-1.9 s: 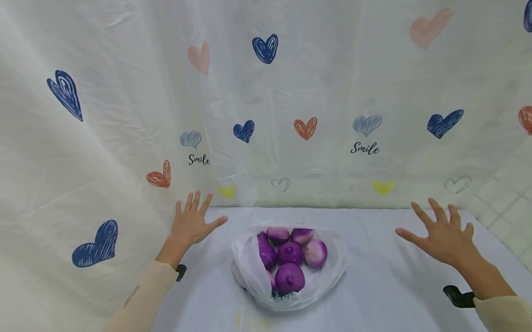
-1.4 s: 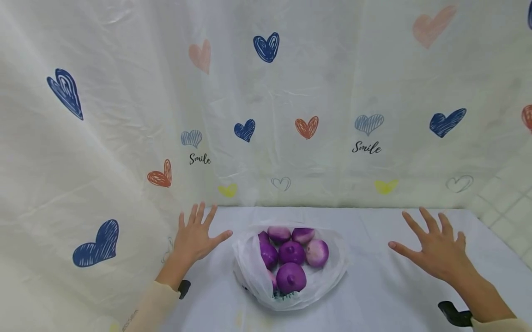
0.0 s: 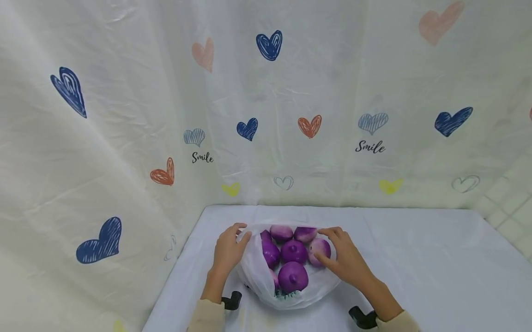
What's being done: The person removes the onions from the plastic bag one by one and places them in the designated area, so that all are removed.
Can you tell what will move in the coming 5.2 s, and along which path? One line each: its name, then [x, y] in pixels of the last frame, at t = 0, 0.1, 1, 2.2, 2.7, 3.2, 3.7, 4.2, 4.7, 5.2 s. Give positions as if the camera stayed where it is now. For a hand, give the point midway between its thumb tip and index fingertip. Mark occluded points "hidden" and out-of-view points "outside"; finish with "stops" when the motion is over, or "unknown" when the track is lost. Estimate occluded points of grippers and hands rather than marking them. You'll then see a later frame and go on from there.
pale pink-purple onion: [319, 251] [319, 251] [318, 252] [323, 243] [330, 233] [342, 222] [351, 222] [360, 224] [367, 232] [368, 235]
right hand: [325, 244] [323, 245] [321, 251] [327, 244] [335, 233] [349, 222] [359, 221] [369, 223] [374, 230] [377, 233]

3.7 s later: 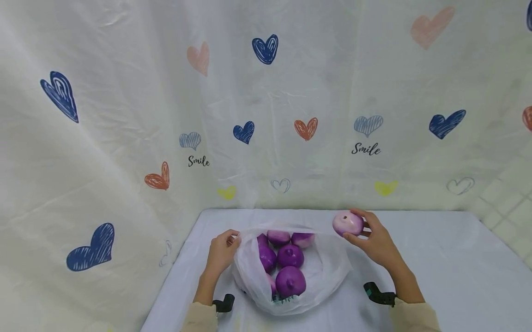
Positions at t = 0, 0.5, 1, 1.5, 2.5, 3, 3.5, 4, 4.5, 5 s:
pale pink-purple onion: [348, 224] [357, 227] [364, 234] [366, 238] stops
right hand: [356, 223] [366, 225] [371, 233] [374, 235] [375, 235] [381, 227] [363, 216] [328, 235] [310, 257] [303, 272]

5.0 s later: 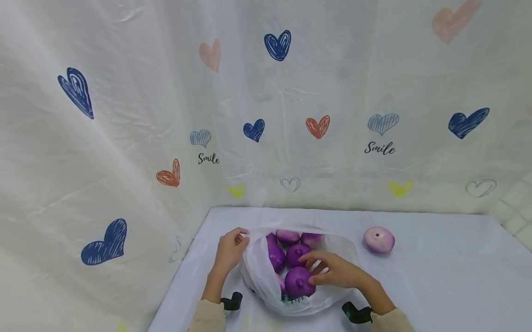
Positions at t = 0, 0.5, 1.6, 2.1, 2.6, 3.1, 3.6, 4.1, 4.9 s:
purple onion: [300, 282] [300, 285] [300, 285] [303, 275] [315, 256] [344, 235] [374, 225] [390, 225] [415, 237]
right hand: [312, 273] [309, 281] [308, 285] [312, 275] [326, 254] [356, 234] [386, 224] [403, 225] [433, 236]

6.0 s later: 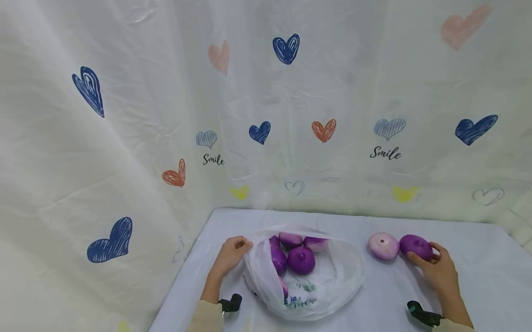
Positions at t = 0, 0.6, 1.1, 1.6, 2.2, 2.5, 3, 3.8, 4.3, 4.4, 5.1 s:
right hand: [432, 247] [439, 245] [423, 222] [364, 224] [321, 250] [312, 261] [309, 266] [306, 269] [309, 269] [309, 270] [316, 261]

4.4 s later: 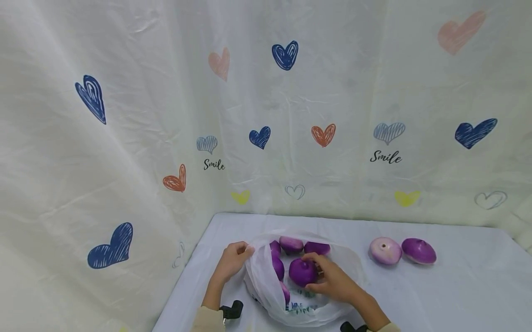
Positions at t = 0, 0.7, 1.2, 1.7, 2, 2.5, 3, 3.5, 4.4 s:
purple onion: [303, 271] [308, 264] [316, 256] [328, 247] [338, 240] [358, 233] [384, 227] [414, 228] [457, 249]
right hand: [310, 274] [316, 266] [324, 259] [338, 249] [348, 244] [369, 236] [394, 231] [424, 231] [470, 245]

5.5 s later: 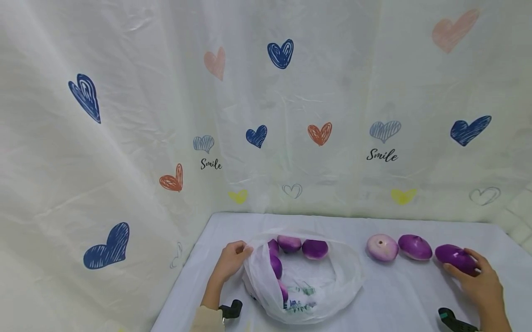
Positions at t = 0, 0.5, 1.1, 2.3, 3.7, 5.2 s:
purple onion: [284, 293] [284, 293] [284, 293] [284, 293] [284, 287] [315, 248]
right hand: [468, 257] [469, 258] [476, 252] [307, 260] [284, 289] [322, 250]

